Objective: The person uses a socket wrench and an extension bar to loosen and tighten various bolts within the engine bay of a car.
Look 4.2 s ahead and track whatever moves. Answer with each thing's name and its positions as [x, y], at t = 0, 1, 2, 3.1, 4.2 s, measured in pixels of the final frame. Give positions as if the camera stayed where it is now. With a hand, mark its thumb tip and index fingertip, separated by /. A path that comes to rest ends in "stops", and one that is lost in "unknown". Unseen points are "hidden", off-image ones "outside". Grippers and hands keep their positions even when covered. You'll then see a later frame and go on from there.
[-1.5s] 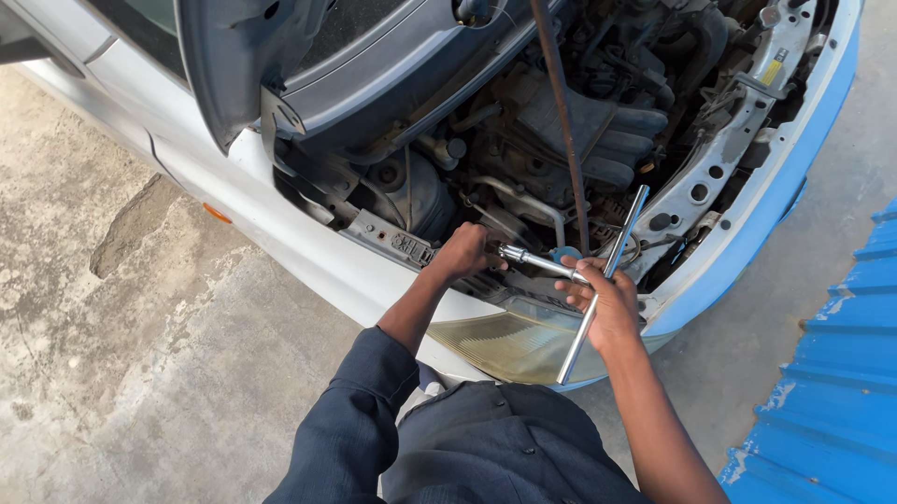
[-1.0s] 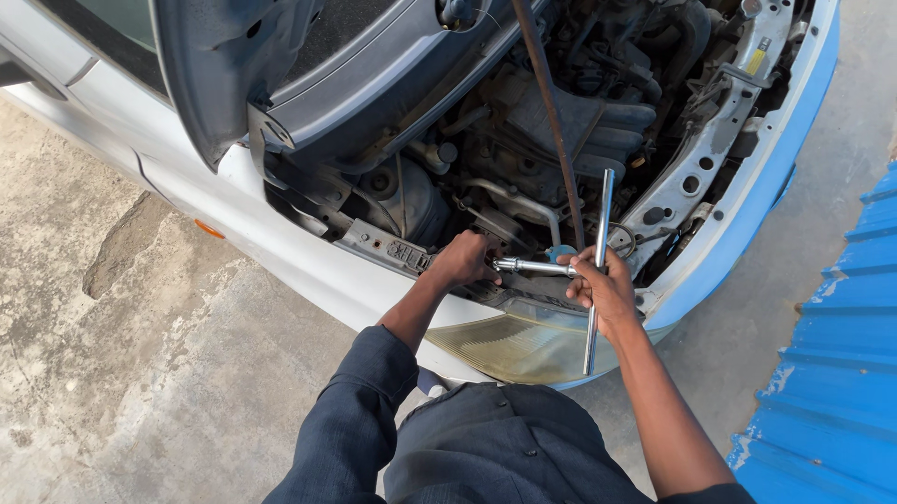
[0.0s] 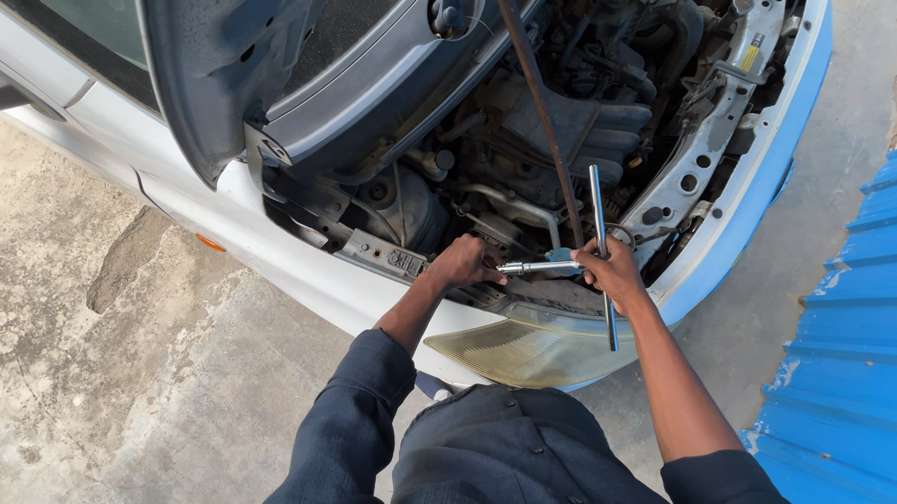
chrome T-handle socket wrench with extension: [572, 266] [547, 308] [534, 307] [551, 251] [550, 281]
left hand: [502, 283]/[498, 262] [484, 286]/[490, 269] [477, 276]/[493, 259] [486, 282]/[479, 265] [487, 276]/[485, 261]
right hand: [573, 253]/[583, 256] [542, 303]/[567, 310] [530, 307]/[547, 310] [549, 256]/[562, 247] [546, 280]/[557, 280]

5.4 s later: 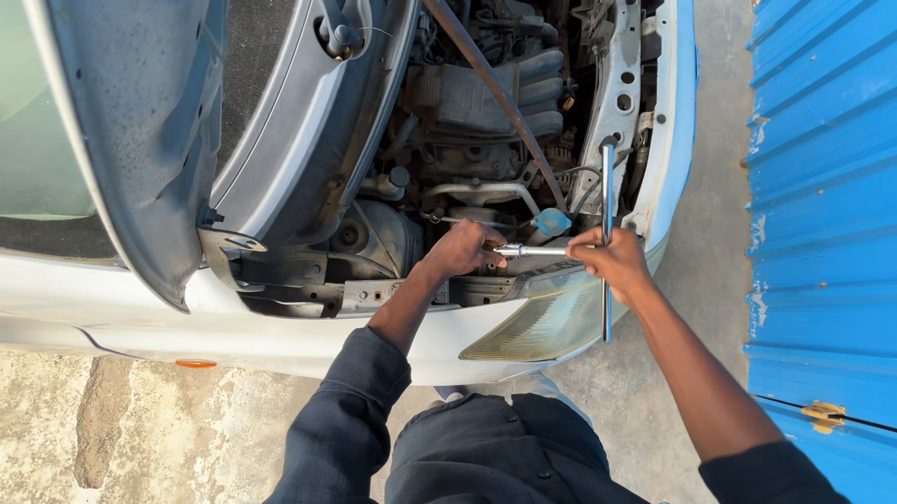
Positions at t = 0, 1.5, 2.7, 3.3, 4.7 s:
chrome T-handle socket wrench with extension: [572, 252] [566, 281] [561, 236] [564, 241] [544, 301]
left hand: [504, 267]/[504, 243] [499, 268]/[506, 253] [502, 273]/[499, 251] [505, 271]/[498, 253] [484, 277]/[493, 256]
right hand: [569, 254]/[571, 249] [560, 277]/[567, 281] [556, 234]/[568, 229] [557, 240]/[569, 237] [538, 304]/[542, 296]

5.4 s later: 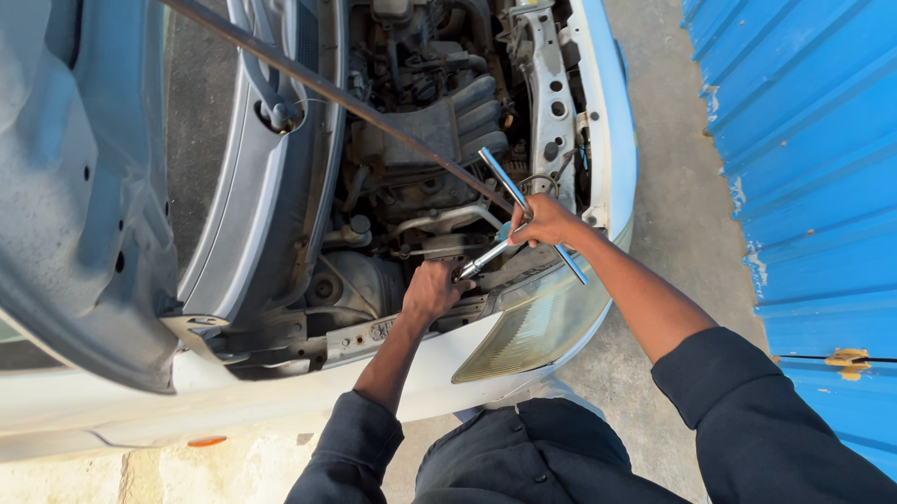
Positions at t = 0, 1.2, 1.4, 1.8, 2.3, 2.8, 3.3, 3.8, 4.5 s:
chrome T-handle socket wrench with extension: [510, 239] [516, 235] [517, 237] [520, 247] [514, 251] [507, 246] [508, 253] [506, 262] [535, 239]
left hand: [472, 285]/[463, 269] [478, 281]/[462, 279] [479, 283]/[464, 277] [479, 293]/[466, 281] [479, 297]/[464, 287] [472, 292]/[458, 283] [467, 295]/[456, 282] [470, 294]/[454, 294] [483, 260]/[479, 252]
right hand: [510, 243]/[517, 231] [517, 238]/[523, 229] [518, 239]/[524, 229] [520, 252]/[529, 242] [515, 256]/[524, 240] [505, 252]/[518, 234] [505, 259]/[523, 243] [498, 265]/[519, 248] [529, 238]/[552, 226]

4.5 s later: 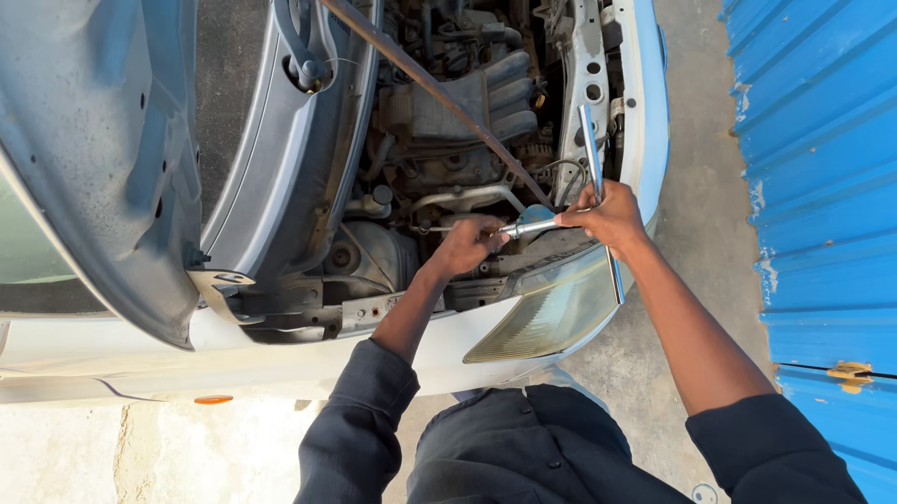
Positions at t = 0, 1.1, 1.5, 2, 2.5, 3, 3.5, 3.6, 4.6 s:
chrome T-handle socket wrench with extension: [563, 221] [541, 224] [542, 215] [554, 278] [527, 309] [552, 242] [542, 231] [544, 230] [540, 212]
left hand: [507, 238]/[502, 230] [499, 258]/[485, 257] [500, 254]/[488, 253] [497, 259]/[497, 253] [491, 252]/[492, 257] [492, 253]/[492, 249] stops
right hand: [557, 220]/[583, 208] [538, 227]/[559, 210] [535, 218]/[553, 201] [542, 271]/[566, 277] [521, 307]/[524, 299] [548, 244]/[548, 241] [540, 232]/[539, 230] [542, 231]/[541, 229] [535, 218]/[545, 206]

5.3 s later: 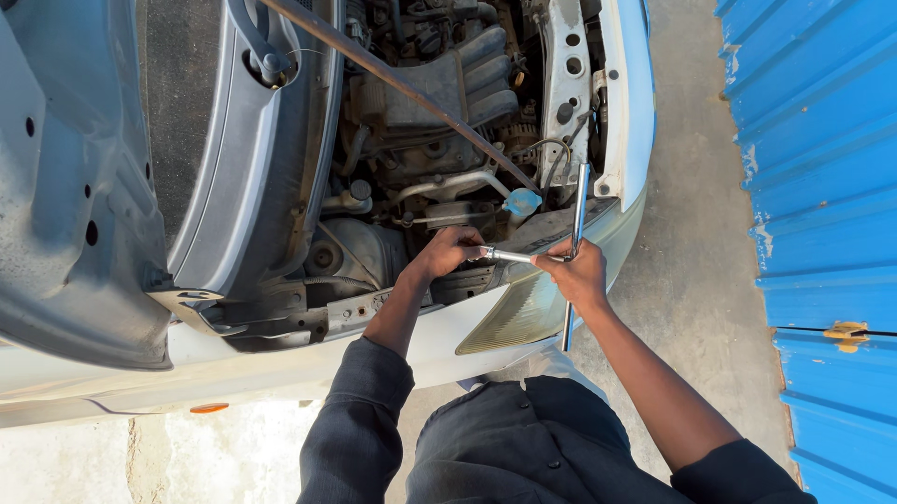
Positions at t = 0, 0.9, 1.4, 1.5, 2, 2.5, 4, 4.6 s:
chrome T-handle socket wrench with extension: [545, 260] [528, 287] [537, 231] [534, 226] [523, 205] [543, 249] [423, 272] [430, 296]
left hand: [485, 252]/[482, 252] [473, 248]/[484, 242] [477, 249]/[478, 237] [476, 249]/[477, 237] [481, 252]/[478, 241] [481, 255]/[483, 247] [348, 302]/[351, 296] [353, 311]/[355, 299]
right hand: [533, 259]/[549, 260] [527, 288]/[520, 290] [535, 230]/[537, 232] [532, 226]/[535, 227] [520, 213]/[528, 200] [531, 252]/[546, 247] [417, 274]/[420, 275] [421, 297]/[428, 296]

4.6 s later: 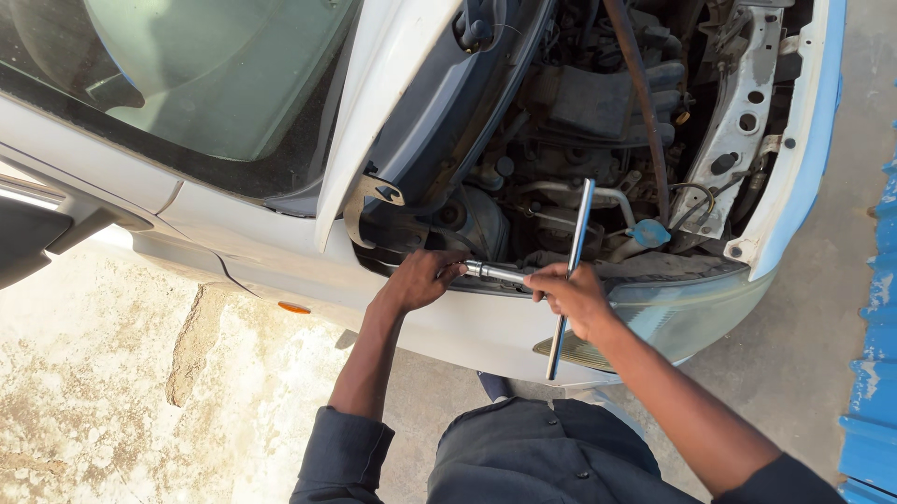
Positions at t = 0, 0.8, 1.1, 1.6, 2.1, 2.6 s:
chrome T-handle socket wrench with extension: [537, 283] [546, 294] [548, 297] [545, 302] [543, 311] [546, 312]
left hand: [465, 267]/[466, 258] [554, 334]/[552, 366] [556, 337]/[549, 373] [556, 341]/[545, 381] [549, 353]/[532, 391] [548, 352]/[533, 387]
right hand: [527, 281]/[531, 282] [547, 254]/[559, 247] [570, 190]/[587, 213] [586, 196]/[593, 225] [596, 213]/[599, 240] [585, 232]/[585, 262]

